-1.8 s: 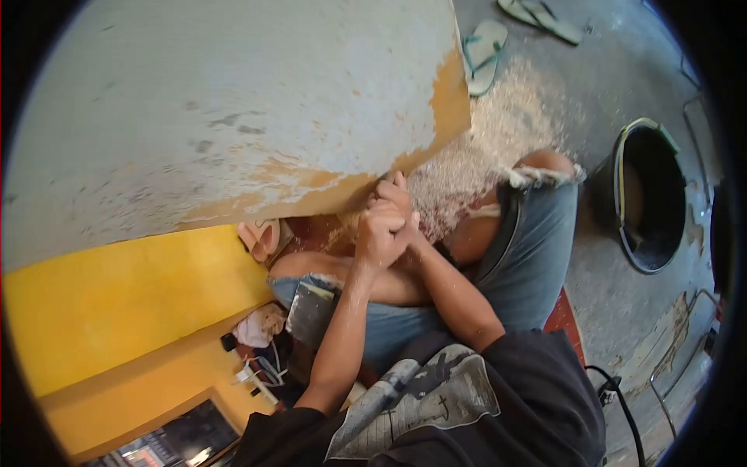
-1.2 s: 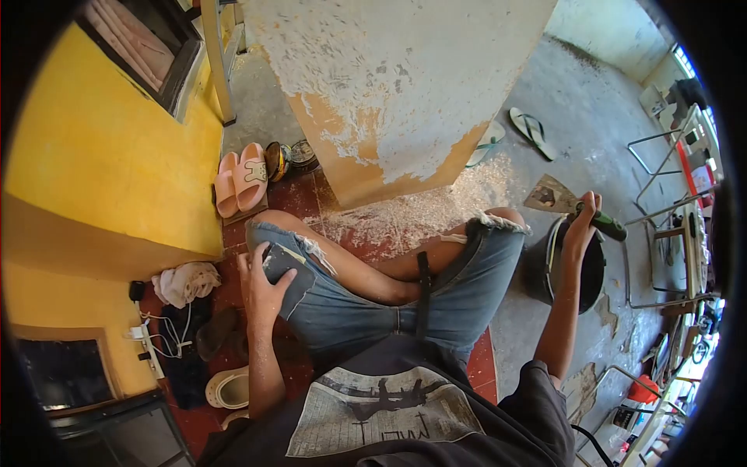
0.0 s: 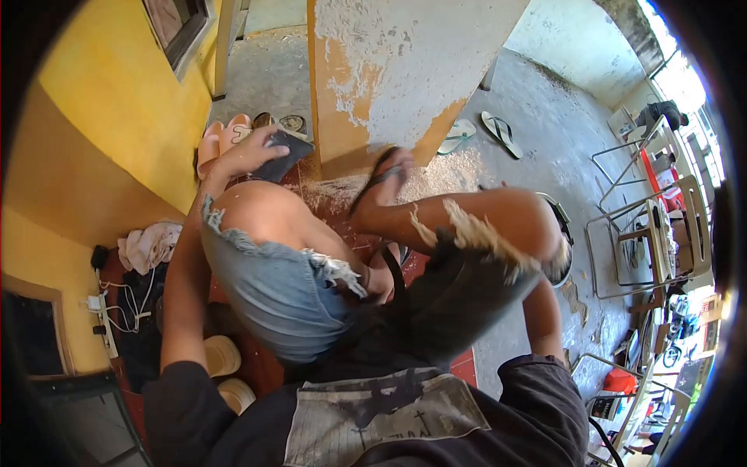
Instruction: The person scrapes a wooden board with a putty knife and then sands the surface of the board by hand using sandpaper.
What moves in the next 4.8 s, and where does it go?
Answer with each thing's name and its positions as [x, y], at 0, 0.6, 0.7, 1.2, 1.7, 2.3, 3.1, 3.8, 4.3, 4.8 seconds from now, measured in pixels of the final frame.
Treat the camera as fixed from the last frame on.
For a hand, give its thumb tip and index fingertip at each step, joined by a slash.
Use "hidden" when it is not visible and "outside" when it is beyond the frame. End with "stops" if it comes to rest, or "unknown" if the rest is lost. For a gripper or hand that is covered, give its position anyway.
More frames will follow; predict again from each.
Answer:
dark folded sandpaper: [284, 154] [482, 104] [524, 72] hidden hidden hidden hidden hidden hidden hidden
left hand: [285, 149]/[284, 135] [499, 94]/[496, 84] [519, 73]/[511, 59] unknown
right hand: [498, 175]/[496, 177] [504, 143]/[478, 118] [541, 103]/[524, 67] unknown

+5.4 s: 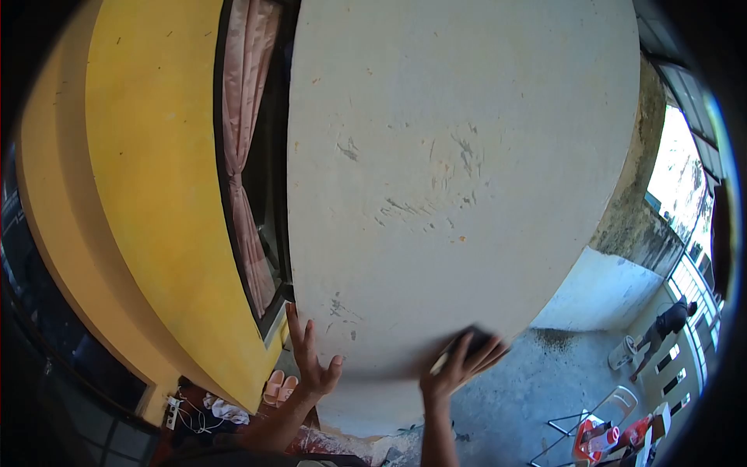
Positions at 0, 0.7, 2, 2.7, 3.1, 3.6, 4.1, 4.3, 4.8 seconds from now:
dark folded sandpaper: [469, 348] [429, 382] [401, 382] [465, 338] [474, 338] [467, 364] [440, 381] [474, 348] [494, 336]
left hand: [339, 357]/[308, 318] [340, 358]/[315, 323] [327, 345]/[298, 313] [344, 353]/[315, 344] [363, 349]/[344, 333] [378, 343]/[365, 319] [370, 341]/[370, 317] [374, 342]/[369, 317] [365, 352]/[365, 327]
right hand: [443, 350]/[471, 331] [406, 379]/[417, 363] [378, 372]/[392, 360] [449, 339]/[465, 316] [455, 348]/[474, 322] [438, 367]/[453, 350] [414, 383]/[422, 368] [484, 320]/[495, 308] [458, 338]/[485, 315]

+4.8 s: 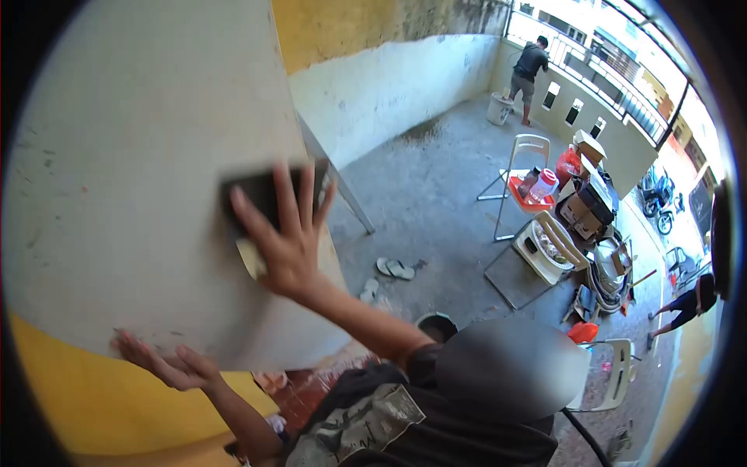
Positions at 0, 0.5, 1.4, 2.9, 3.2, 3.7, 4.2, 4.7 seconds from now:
dark folded sandpaper: [273, 208] [270, 275] [281, 299] [216, 220] [262, 309] [218, 283] [194, 236] [177, 231]
left hand: [173, 354]/[136, 343] [171, 367]/[138, 357] [168, 377]/[140, 362] [165, 367]/[144, 341] [173, 375]/[158, 349] [165, 369]/[163, 351] [165, 369]/[163, 346] [165, 375]/[154, 346]
right hand: [241, 244]/[229, 201] [243, 297]/[234, 272] [262, 323]/[246, 308] [196, 263]/[178, 216] [245, 331]/[228, 315] [212, 302]/[188, 280] [192, 275]/[165, 234] [179, 270]/[143, 235]

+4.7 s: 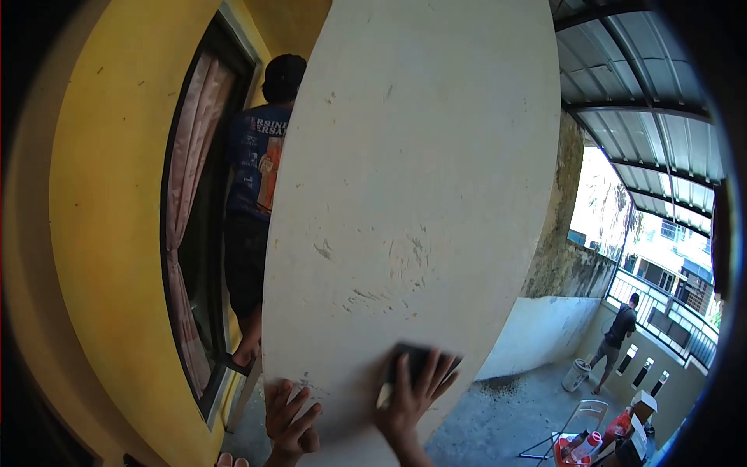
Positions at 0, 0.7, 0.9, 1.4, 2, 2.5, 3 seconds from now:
dark folded sandpaper: [418, 369] [391, 404] [414, 350] [366, 398] [369, 383] [412, 305] [453, 314]
left hand: [303, 425]/[320, 406] [306, 426]/[325, 408] [307, 426]/[323, 410] [304, 428]/[323, 414] [298, 428]/[317, 417] [304, 430]/[317, 409] [364, 407]/[387, 372]
right hand: [388, 385]/[400, 356] [358, 411]/[370, 387] [374, 368]/[388, 330] [330, 409]/[337, 383] [335, 384]/[344, 353] [369, 341]/[381, 299] [410, 350]/[433, 309]

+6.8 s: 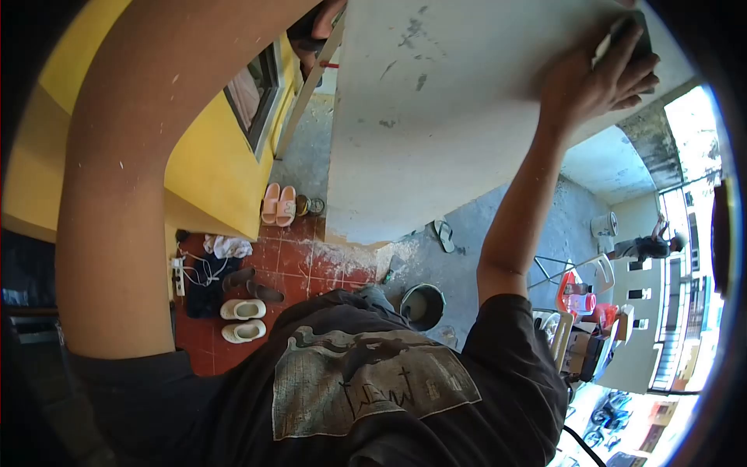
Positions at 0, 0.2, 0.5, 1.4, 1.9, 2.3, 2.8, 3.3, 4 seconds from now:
dark folded sandpaper: hidden [483, 136] [560, 78] [502, 128] [499, 145] [501, 154] [571, 122] [628, 69] [502, 156]

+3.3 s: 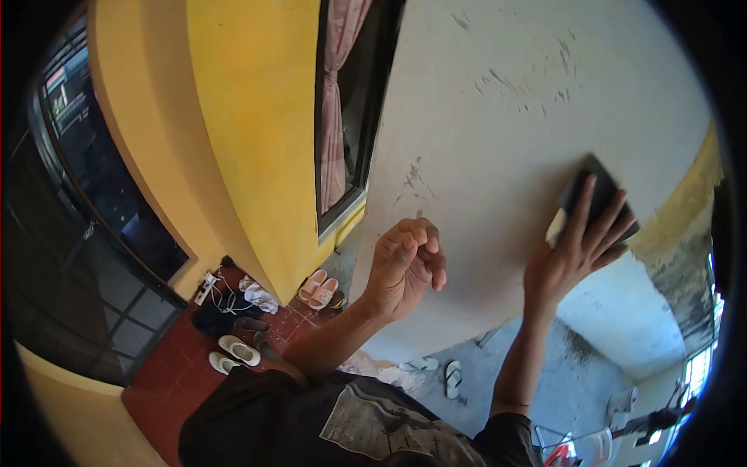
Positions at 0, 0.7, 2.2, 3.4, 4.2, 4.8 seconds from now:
dark folded sandpaper: [594, 207] [477, 296] [535, 254] [531, 202] [467, 267] [532, 246]
left hand: [402, 240]/[417, 246] [398, 226]/[392, 201] [406, 236]/[408, 203] [397, 243]/[402, 216] [391, 248]/[401, 225] [392, 242]/[399, 217]
right hand: [546, 220]/[580, 185] [464, 277]/[494, 264] [492, 247]/[522, 226] [474, 210]/[506, 181] [440, 256]/[459, 236] [479, 241]/[512, 220]

